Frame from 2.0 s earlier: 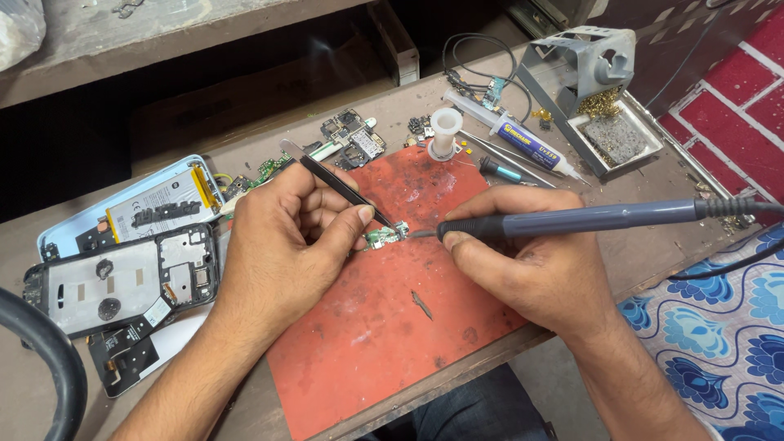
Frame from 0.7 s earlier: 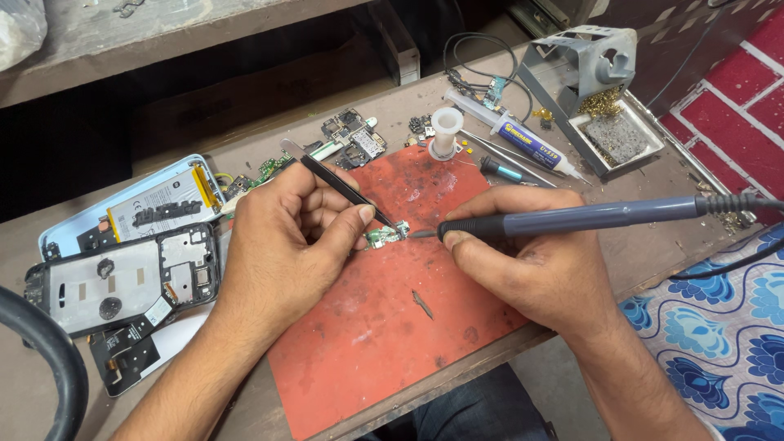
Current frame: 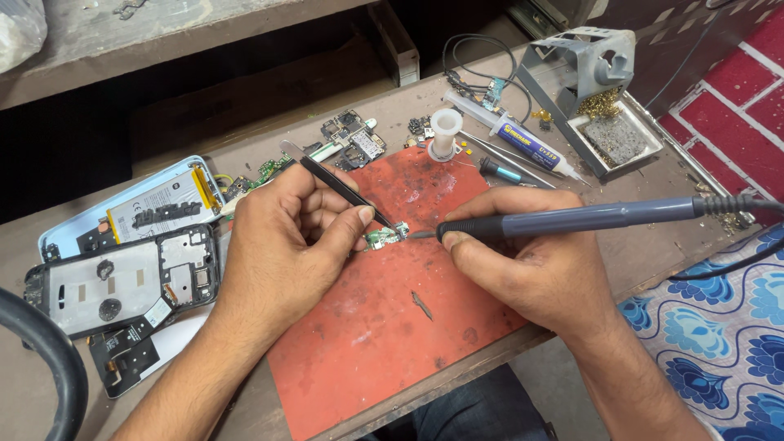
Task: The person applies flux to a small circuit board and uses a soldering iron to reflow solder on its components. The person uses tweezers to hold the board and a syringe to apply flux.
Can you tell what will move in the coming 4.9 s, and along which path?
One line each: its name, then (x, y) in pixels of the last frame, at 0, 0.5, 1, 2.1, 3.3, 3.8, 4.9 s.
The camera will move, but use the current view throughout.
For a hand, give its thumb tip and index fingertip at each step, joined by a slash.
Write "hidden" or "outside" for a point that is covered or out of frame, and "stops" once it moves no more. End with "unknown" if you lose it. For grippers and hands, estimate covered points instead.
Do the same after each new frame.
blue-grey soldering iron: (576, 219) (576, 219) (575, 219) (572, 217) (596, 198) (597, 202) (612, 201)
black tweezers: (343, 189) (342, 188) (342, 188) (343, 189) (376, 204) (396, 204) (384, 193)
left hand: (362, 211)/(352, 211) (363, 212)/(349, 214) (362, 212)/(352, 211) (362, 212)/(352, 210) (373, 233)/(368, 213) (393, 244)/(374, 225) (385, 215)/(386, 184)
right hand: (456, 241)/(451, 227) (457, 241)/(451, 226) (455, 239)/(450, 225) (454, 238)/(451, 222) (478, 200)/(476, 191) (479, 203)/(474, 194) (496, 190)/(488, 183)

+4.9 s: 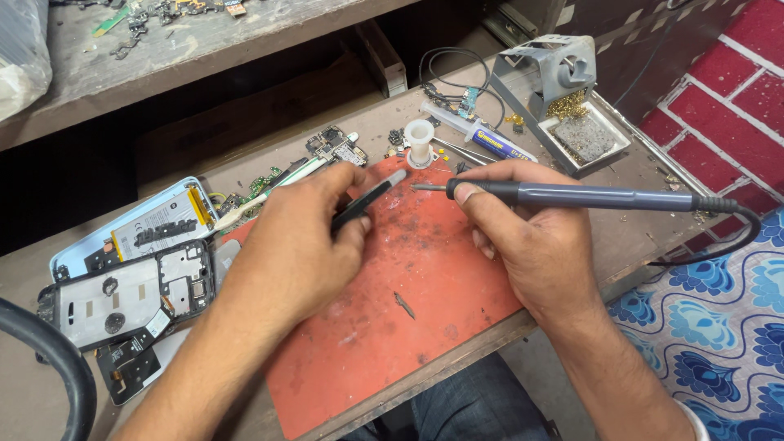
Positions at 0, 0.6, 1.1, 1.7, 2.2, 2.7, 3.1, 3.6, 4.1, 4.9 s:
blue-grey soldering iron: (573, 196) (570, 197) (569, 197) (568, 197) (568, 198) (564, 199) (563, 199) (544, 210) (522, 220) (515, 227)
black tweezers: (363, 202) (338, 202) (356, 211) (317, 180) (359, 206) (365, 210) (352, 182) (310, 172) (309, 184) (316, 194)
left hand: (364, 222)/(364, 194) (360, 214)/(347, 198) (368, 236)/(341, 222) (331, 203)/(328, 192) (367, 233)/(359, 199) (380, 237)/(363, 214) (368, 197)/(353, 192) (322, 178)/(322, 158) (321, 196)/(310, 180) (330, 208)/(317, 195)
right hand: (466, 192)/(459, 186) (464, 196)/(457, 192) (462, 196)/(456, 192) (463, 195)/(457, 191) (460, 198)/(456, 192) (458, 200)/(454, 193) (453, 200)/(451, 193) (433, 215)/(429, 201) (416, 234)/(415, 223) (411, 241)/(412, 227)

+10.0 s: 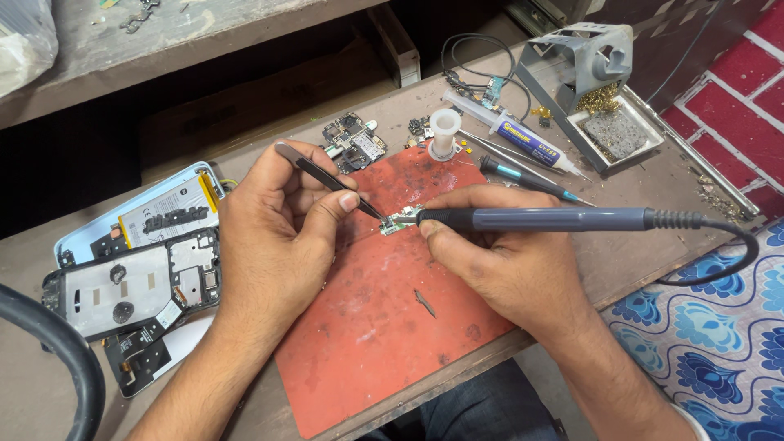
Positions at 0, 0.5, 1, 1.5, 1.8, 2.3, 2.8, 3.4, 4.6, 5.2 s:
blue-grey soldering iron: (539, 219) (539, 218) (539, 218) (539, 218) (538, 225) (538, 233) stops

